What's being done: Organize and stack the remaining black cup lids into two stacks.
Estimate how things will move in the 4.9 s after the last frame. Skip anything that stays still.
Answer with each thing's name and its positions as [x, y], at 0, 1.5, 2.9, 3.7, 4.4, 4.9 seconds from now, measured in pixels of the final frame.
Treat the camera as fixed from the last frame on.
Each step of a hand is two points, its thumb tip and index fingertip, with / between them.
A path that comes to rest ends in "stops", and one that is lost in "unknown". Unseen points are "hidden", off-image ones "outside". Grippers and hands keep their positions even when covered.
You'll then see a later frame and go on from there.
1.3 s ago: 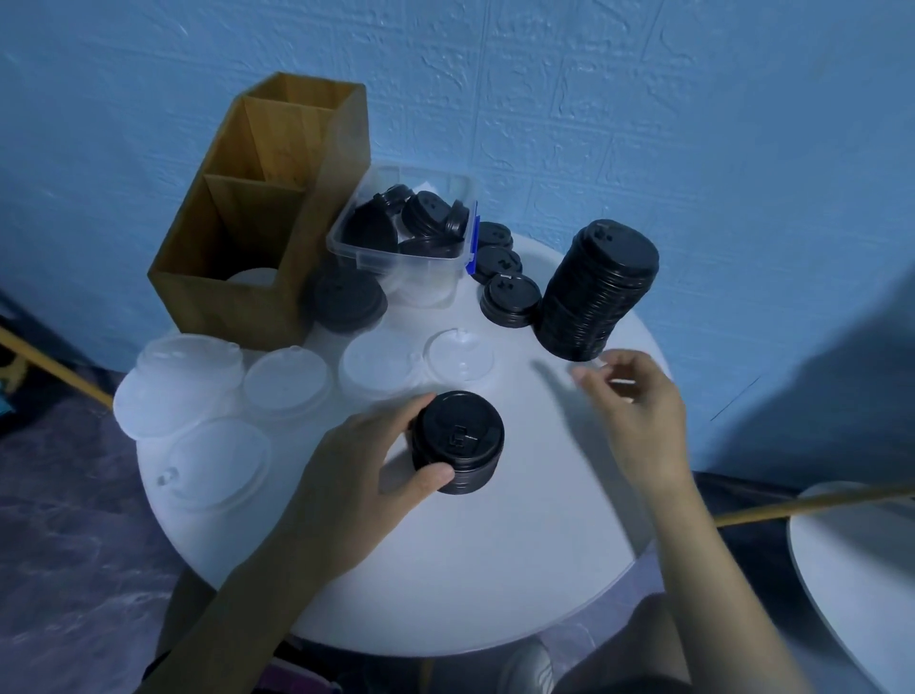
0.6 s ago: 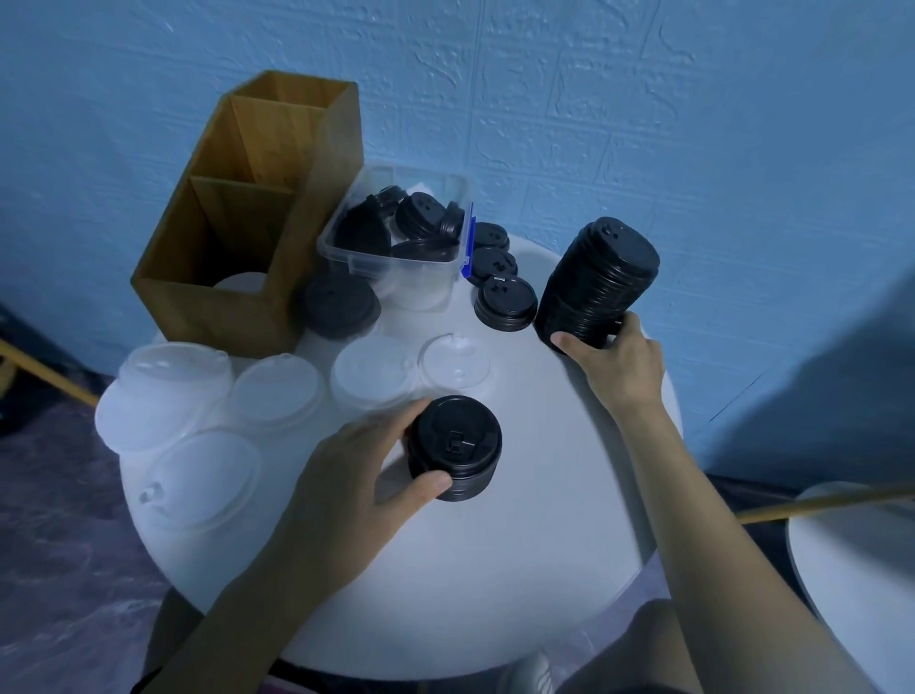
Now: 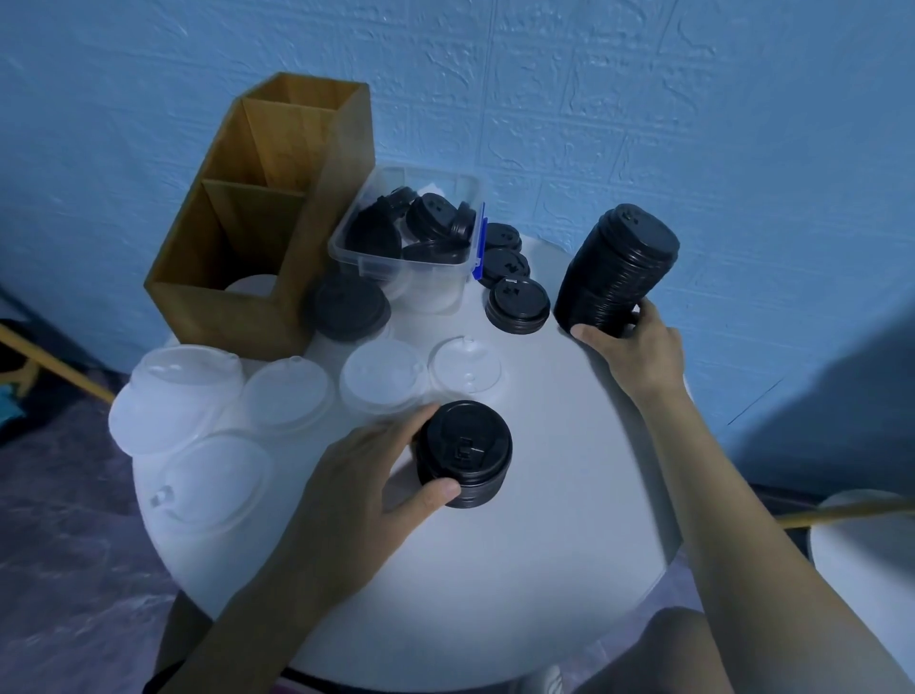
short stack of black lids: [463, 455] [448, 449] [435, 454] [437, 453] [447, 477] [457, 471]
black cup lid: [503, 265] [501, 264] [488, 316] [488, 316] [472, 340] [482, 323]
black cup lid: [500, 238] [500, 238] [492, 234] [485, 278] [501, 309] [501, 309]
left hand: [448, 486]/[440, 404] [444, 488]/[432, 402] [446, 516]/[426, 414] [448, 513]/[420, 416] [452, 542]/[430, 439] [461, 537]/[440, 431]
right hand: [575, 322]/[620, 311] [517, 288]/[499, 274] [494, 267]/[481, 241] [499, 280]/[491, 274] [473, 359]/[479, 315] [480, 350]/[478, 305]

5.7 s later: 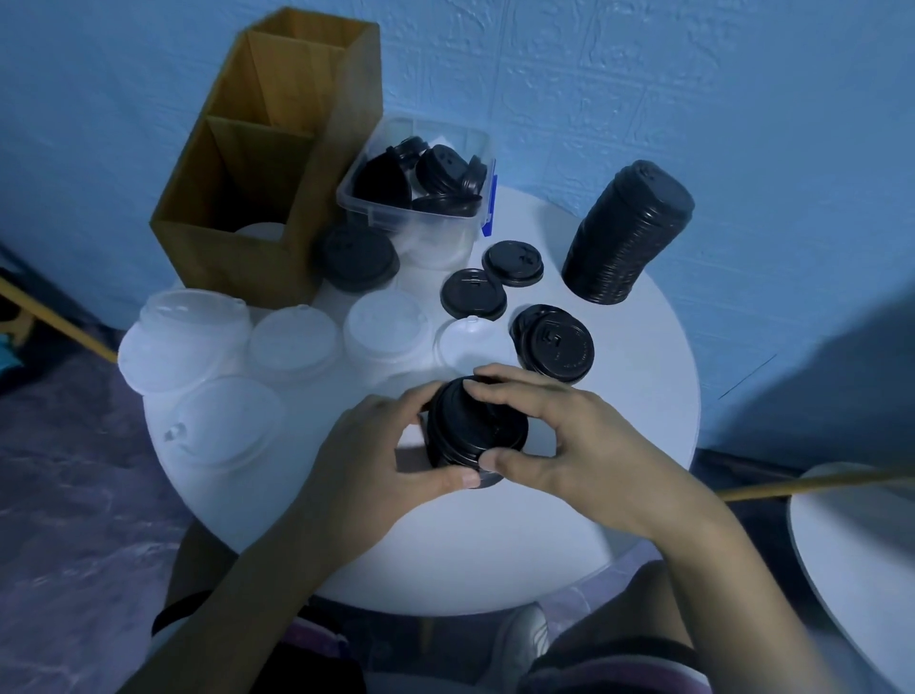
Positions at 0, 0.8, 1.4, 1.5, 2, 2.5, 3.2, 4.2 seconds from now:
short stack of black lids: [470, 442] [472, 441] [465, 432] [462, 428] [462, 426] [469, 427] [473, 429] [479, 432]
black cup lid: [558, 345] [558, 345] [558, 345] [558, 345] [551, 344] [485, 396] [487, 400] [484, 405]
left hand: [477, 485]/[458, 387] [427, 424]/[454, 371] [449, 448]/[452, 361] [459, 457]/[455, 364] [466, 457]/[448, 371] [475, 450]/[469, 378] [486, 463]/[469, 396] [459, 438]/[458, 367]
right hand: [483, 458]/[462, 384] [488, 472]/[493, 391] [506, 441]/[495, 377] [499, 441]/[491, 378] [541, 373]/[561, 319] [493, 432]/[477, 370] [484, 448]/[466, 396] [480, 454]/[498, 367]

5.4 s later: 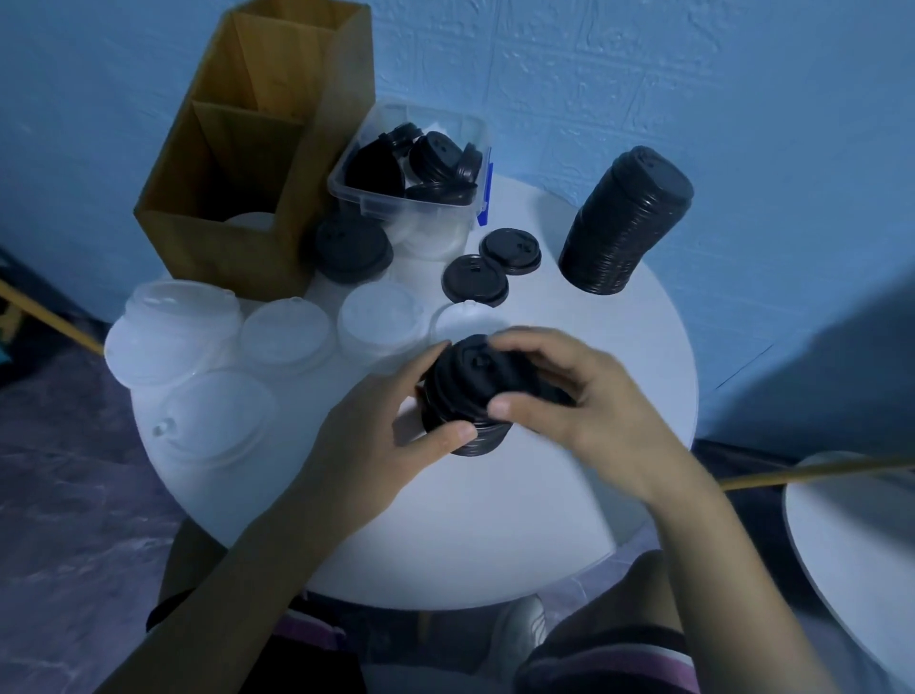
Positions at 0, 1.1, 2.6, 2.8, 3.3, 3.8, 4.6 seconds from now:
black cup lid: [486, 375] [478, 384] [480, 386] [480, 385] [481, 385] [480, 387] [463, 394]
black cup lid: [475, 280] [475, 280] [475, 280] [475, 280] [475, 280] [475, 280] [495, 296]
left hand: [468, 427]/[455, 349] [472, 451]/[461, 367] [475, 444]/[470, 369] [474, 450]/[471, 382] [457, 428]/[460, 342] [447, 411]/[453, 357] [446, 442]/[440, 362]
right hand: [489, 410]/[488, 355] [470, 423]/[473, 363] [482, 426]/[463, 363] [481, 425]/[462, 366] [477, 434]/[495, 350] [503, 436]/[500, 357] [532, 315]/[506, 308]

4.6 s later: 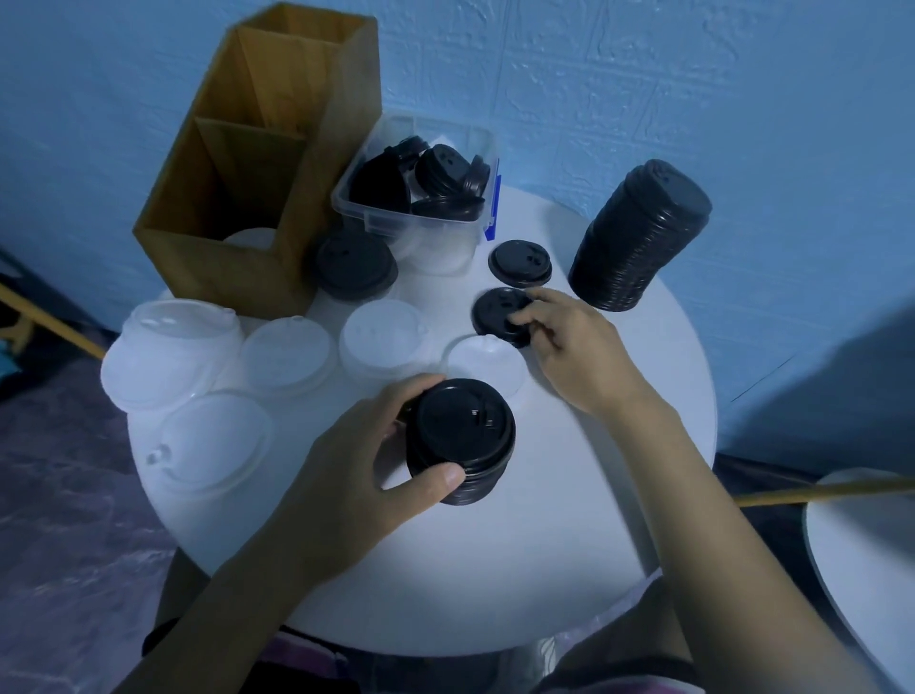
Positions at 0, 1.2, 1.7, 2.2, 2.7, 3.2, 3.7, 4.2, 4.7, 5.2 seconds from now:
short stack of black lids: [460, 446] [468, 453] [467, 448] [465, 451] [466, 451] [466, 450] [457, 433] stops
black cup lid: [503, 315] [512, 329] [477, 420] [476, 419] [477, 420] [476, 418] [463, 400] stops
black cup lid: [519, 263] [519, 263] [519, 263] [519, 263] [519, 263] [519, 263] [519, 263] [519, 263] [516, 262] [537, 310]
left hand: [451, 475]/[445, 388] [462, 487]/[460, 394] [459, 474]/[465, 386] [473, 484]/[474, 395] [472, 482]/[475, 408] [479, 497]/[468, 414] [452, 456]/[447, 360] [440, 433]/[445, 359] [451, 453]/[444, 370] [450, 459]/[446, 376]
right hand: [541, 334]/[514, 326] [499, 348]/[512, 310] [474, 464]/[454, 380] [478, 463]/[443, 392] [478, 468]/[460, 374] [475, 460]/[480, 377] [462, 444]/[469, 367] [476, 437]/[464, 368] [509, 292]/[521, 255] [521, 321]/[532, 293]

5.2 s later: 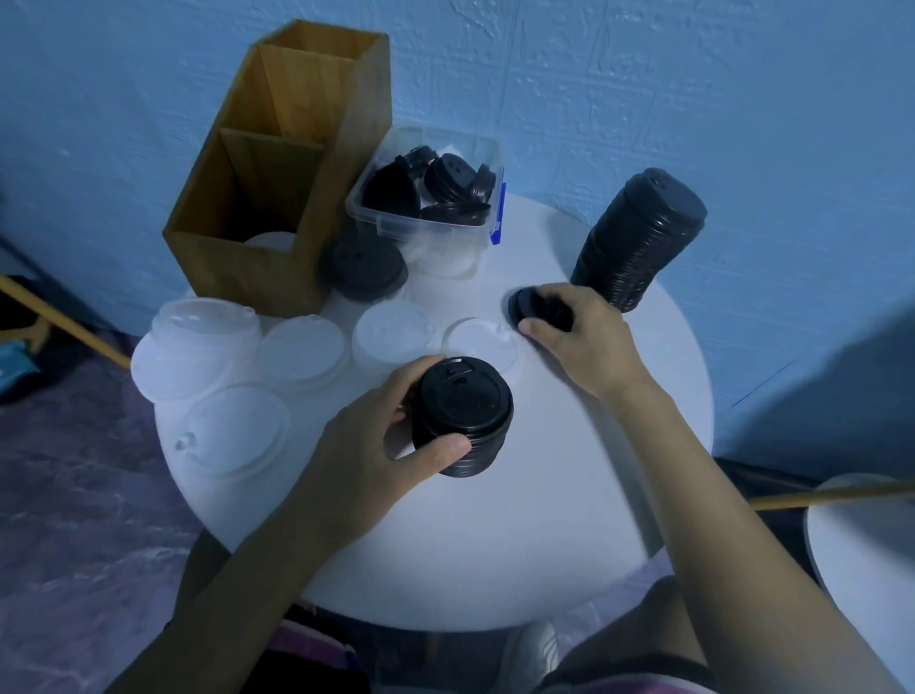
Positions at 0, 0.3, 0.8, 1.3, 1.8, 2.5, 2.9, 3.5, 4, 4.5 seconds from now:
short stack of black lids: [462, 421] [459, 425] [456, 425] [456, 426] [456, 427] [450, 432] [404, 422] [397, 414] [401, 416] [403, 418]
black cup lid: [540, 310] [470, 381] [462, 392] [463, 393] [464, 396] [450, 402] [403, 388] stops
black cup lid: [366, 265] [366, 265] [366, 265] [366, 265] [366, 265] [366, 265] [366, 265] [366, 262] [430, 283] [426, 284]
left hand: [458, 447]/[455, 370] [460, 444]/[458, 373] [460, 450]/[461, 370] [459, 457]/[458, 384] [468, 464]/[446, 359] [424, 437]/[427, 369] [407, 433]/[399, 358] [400, 433]/[388, 349] [404, 429]/[396, 351] [406, 433]/[398, 352]
right hand: [525, 321]/[536, 295] [468, 418]/[459, 354] [468, 430]/[444, 365] [469, 434]/[440, 373] [464, 441]/[469, 364] [471, 442]/[469, 364] [442, 396]/[423, 361] [358, 285]/[373, 244] [428, 305]/[445, 277] [417, 297]/[443, 292]

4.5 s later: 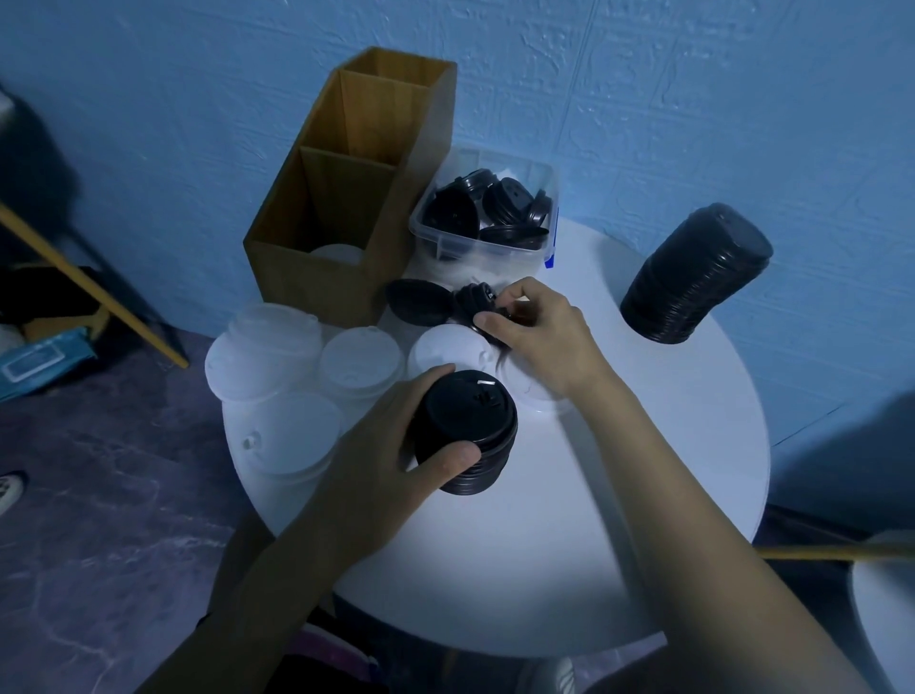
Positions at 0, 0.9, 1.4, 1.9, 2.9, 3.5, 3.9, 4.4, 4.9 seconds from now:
short stack of black lids: [466, 436] [512, 450] [510, 452] [509, 451] [514, 454] [516, 456] [495, 453] [493, 444] [495, 442]
black cup lid: [482, 303] [540, 416] [527, 420] [524, 420] [529, 426] [525, 426] [506, 426] [501, 416] [501, 416]
black cup lid: [467, 310] [467, 310] [467, 310] [467, 310] [467, 310] [467, 310] [467, 310] [504, 322] [523, 319]
left hand: [468, 452]/[464, 371] [526, 478]/[522, 395] [527, 483]/[524, 399] [527, 491]/[521, 402] [523, 499]/[512, 382] [494, 451]/[503, 392] [493, 478]/[487, 386] [490, 465]/[492, 387] [495, 466]/[491, 383]
right hand: [475, 317]/[499, 313] [525, 458]/[514, 399] [520, 464]/[501, 411] [520, 461]/[513, 375] [527, 473]/[535, 389] [535, 471]/[539, 396] [513, 469]/[516, 404] [523, 325]/[522, 315] [522, 342]/[522, 311]

